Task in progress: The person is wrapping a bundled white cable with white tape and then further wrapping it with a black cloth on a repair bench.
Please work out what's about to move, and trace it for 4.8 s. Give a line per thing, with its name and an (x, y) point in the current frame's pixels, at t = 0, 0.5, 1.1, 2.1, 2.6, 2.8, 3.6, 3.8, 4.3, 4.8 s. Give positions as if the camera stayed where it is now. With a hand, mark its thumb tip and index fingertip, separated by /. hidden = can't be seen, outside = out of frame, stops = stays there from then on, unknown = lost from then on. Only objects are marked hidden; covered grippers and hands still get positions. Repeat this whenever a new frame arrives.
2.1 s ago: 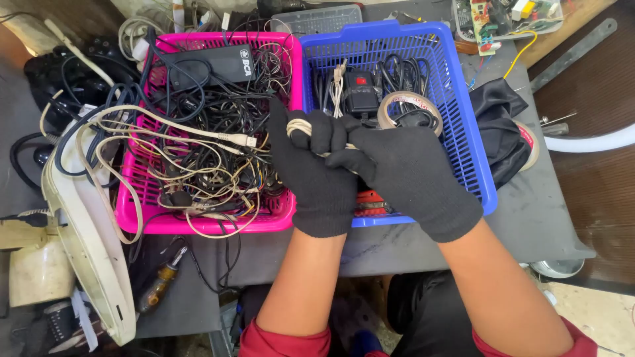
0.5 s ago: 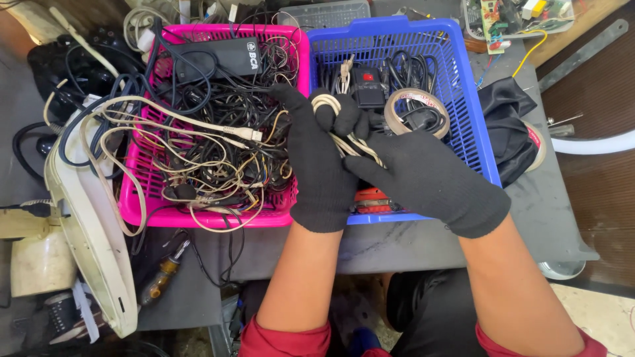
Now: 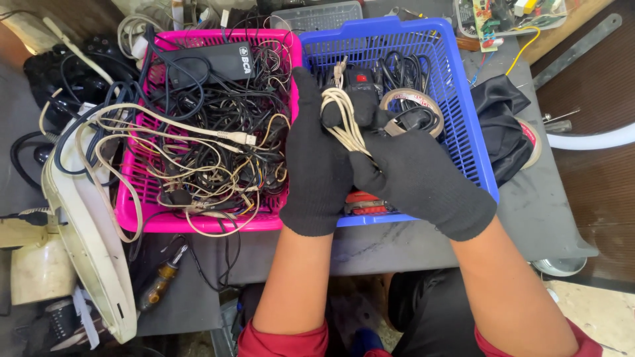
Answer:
bundled white cable: (347, 129) (366, 121) (344, 127) (355, 110) (348, 123) (342, 115) (379, 115) (387, 123) (381, 153) (376, 156)
left hand: (296, 72)/(355, 117) (335, 91)/(362, 97) (316, 84)/(341, 107) (369, 92)/(372, 120) (346, 90)/(386, 115) (350, 94)/(380, 109) (360, 96)/(335, 72) (382, 164)/(425, 116) (372, 166)/(383, 144) (396, 161)/(404, 143)
right hand: (356, 154)/(346, 135) (363, 134)/(371, 149) (347, 138)/(363, 149) (377, 142)/(359, 124) (372, 149)/(358, 119) (360, 137)/(356, 126) (380, 139)/(395, 138) (397, 150)/(403, 156) (380, 158)/(401, 165) (395, 129)/(425, 157)

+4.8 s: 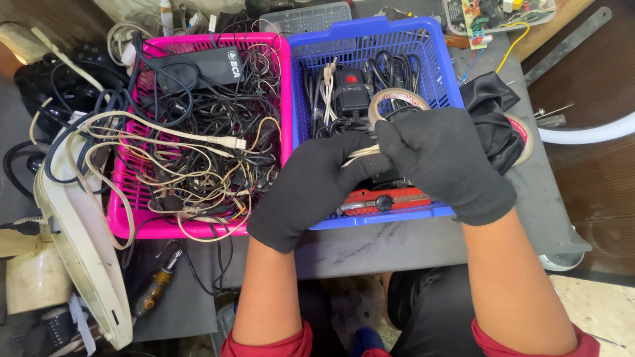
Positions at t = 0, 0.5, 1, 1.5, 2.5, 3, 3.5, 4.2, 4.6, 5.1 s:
bundled white cable: (365, 153) (371, 180) (377, 161) (367, 148) (371, 150) (375, 136) (365, 140) (359, 139) (365, 136) (370, 132)
left hand: (383, 158)/(392, 140) (377, 158)/(383, 197) (375, 148)/(354, 183) (366, 155)/(370, 156) (370, 158)/(380, 144) (361, 148)/(364, 152) (355, 143)/(366, 130) (359, 146)/(370, 136) (355, 145)/(360, 144) (359, 143)/(362, 145)
right hand: (383, 126)/(414, 153) (390, 127)/(416, 159) (385, 130)/(404, 149) (369, 131)/(397, 147) (371, 126)/(407, 154) (364, 167)/(360, 106) (375, 151)/(353, 129) (388, 149)/(347, 105) (364, 142)/(346, 106) (497, 127)/(504, 89)

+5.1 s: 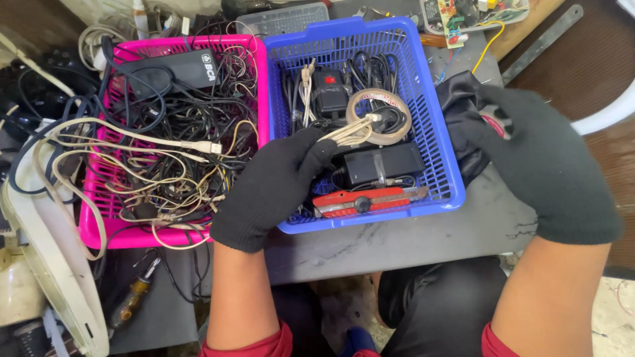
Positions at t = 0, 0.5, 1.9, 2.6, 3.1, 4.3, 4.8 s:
bundled white cable: (345, 134) (350, 135) (347, 133) (349, 133) (348, 135) (332, 111) (337, 97)
white tape roll with pink core: (493, 125) (493, 125) (493, 125) (482, 153) (483, 164) (376, 175) (393, 139)
black cloth: (462, 117) (475, 124) (452, 92) (445, 125) stops
left hand: (333, 145)/(338, 147) (336, 146)/(332, 160) (335, 146)/(336, 151) (335, 144)/(336, 148) (335, 145)/(340, 140) (320, 127)/(316, 154) (322, 118)/(341, 130)
right hand: (470, 127)/(478, 89) (459, 114)/(442, 95) (471, 115)/(483, 78) (452, 164)/(467, 144) (460, 170)/(477, 167) (415, 112)/(386, 127) (446, 114)/(423, 98)

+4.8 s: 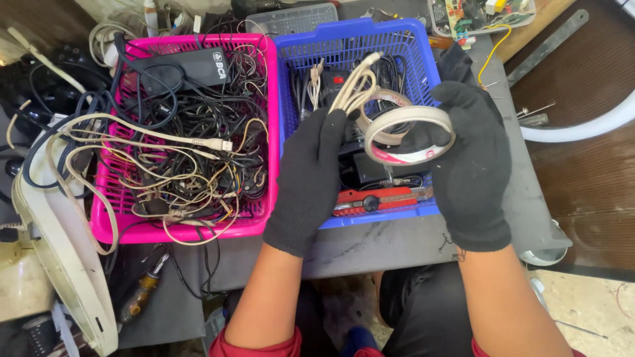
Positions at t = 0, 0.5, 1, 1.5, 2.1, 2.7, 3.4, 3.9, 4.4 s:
bundled white cable: (349, 95) (304, 80) (321, 82) (339, 87) (296, 81) (295, 82) (295, 81) (294, 81) (302, 83)
white tape roll with pink core: (410, 136) (342, 176) (343, 183) (348, 186) (333, 169) stops
left hand: (335, 116)/(353, 128) (293, 102)/(315, 128) (310, 105)/(328, 131) (327, 110)/(334, 142) (285, 99)/(311, 124) (285, 99)/(307, 126) (283, 99)/(309, 127) (284, 98)/(309, 127) (290, 99)/(311, 127)
right hand: (457, 113)/(434, 97) (373, 157)/(353, 144) (372, 168)/(365, 162) (380, 169)/(374, 169) (410, 155)/(394, 164) (397, 157)/(391, 144) (378, 170)/(382, 156) (398, 152)/(379, 145) (371, 163)/(371, 148)

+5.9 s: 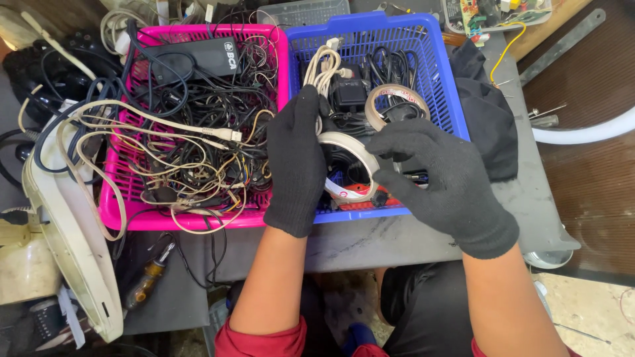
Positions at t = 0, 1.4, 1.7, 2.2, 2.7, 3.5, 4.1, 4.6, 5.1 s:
bundled white cable: (319, 75) (334, 79) (366, 84) (351, 85) (350, 87) (366, 123) (372, 144) (368, 116) (353, 99)
white tape roll with pink core: (346, 167) (398, 159) (402, 152) (384, 141) (376, 154) (379, 161) (376, 157) (372, 161) (378, 153)
left hand: (307, 90)/(323, 125) (321, 97)/(335, 125) (349, 107)/(350, 136) (335, 107)/(332, 146) (334, 109)/(337, 147) (362, 132)/(366, 153) (377, 155)/(365, 158) (362, 137)/(360, 148) (342, 120)/(348, 139)
right hand: (376, 169)/(374, 146) (441, 129)/(427, 123) (423, 125)/(415, 117) (418, 92)/(417, 95) (398, 105)/(403, 108) (382, 113)/(377, 116) (391, 124)/(384, 122) (404, 122)/(397, 112) (411, 121)/(406, 114)

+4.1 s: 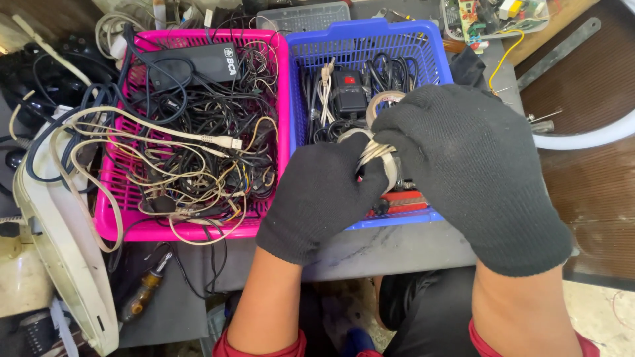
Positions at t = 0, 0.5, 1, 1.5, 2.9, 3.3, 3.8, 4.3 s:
bundled white cable: (373, 151) (369, 123) (354, 106) (370, 150) (400, 153) (382, 151) (387, 141) (375, 119)
white tape roll with pink core: (377, 165) (373, 168) (379, 161) (395, 175) (418, 180) (395, 166) (400, 173) (389, 166)
left hand: (378, 163)/(366, 165) (363, 144)/(360, 155) (344, 127)/(349, 146) (381, 158)/(371, 162) (395, 172)/(381, 174) (387, 159)/(370, 162) (381, 164)/(368, 160) (371, 145)/(361, 153)
right hand: (392, 132)/(385, 129) (406, 129)/(398, 119) (413, 129)/(407, 122) (389, 136)/(382, 137) (389, 116)/(389, 85) (387, 136)/(378, 130) (410, 103)/(388, 107) (386, 140)/(407, 173)

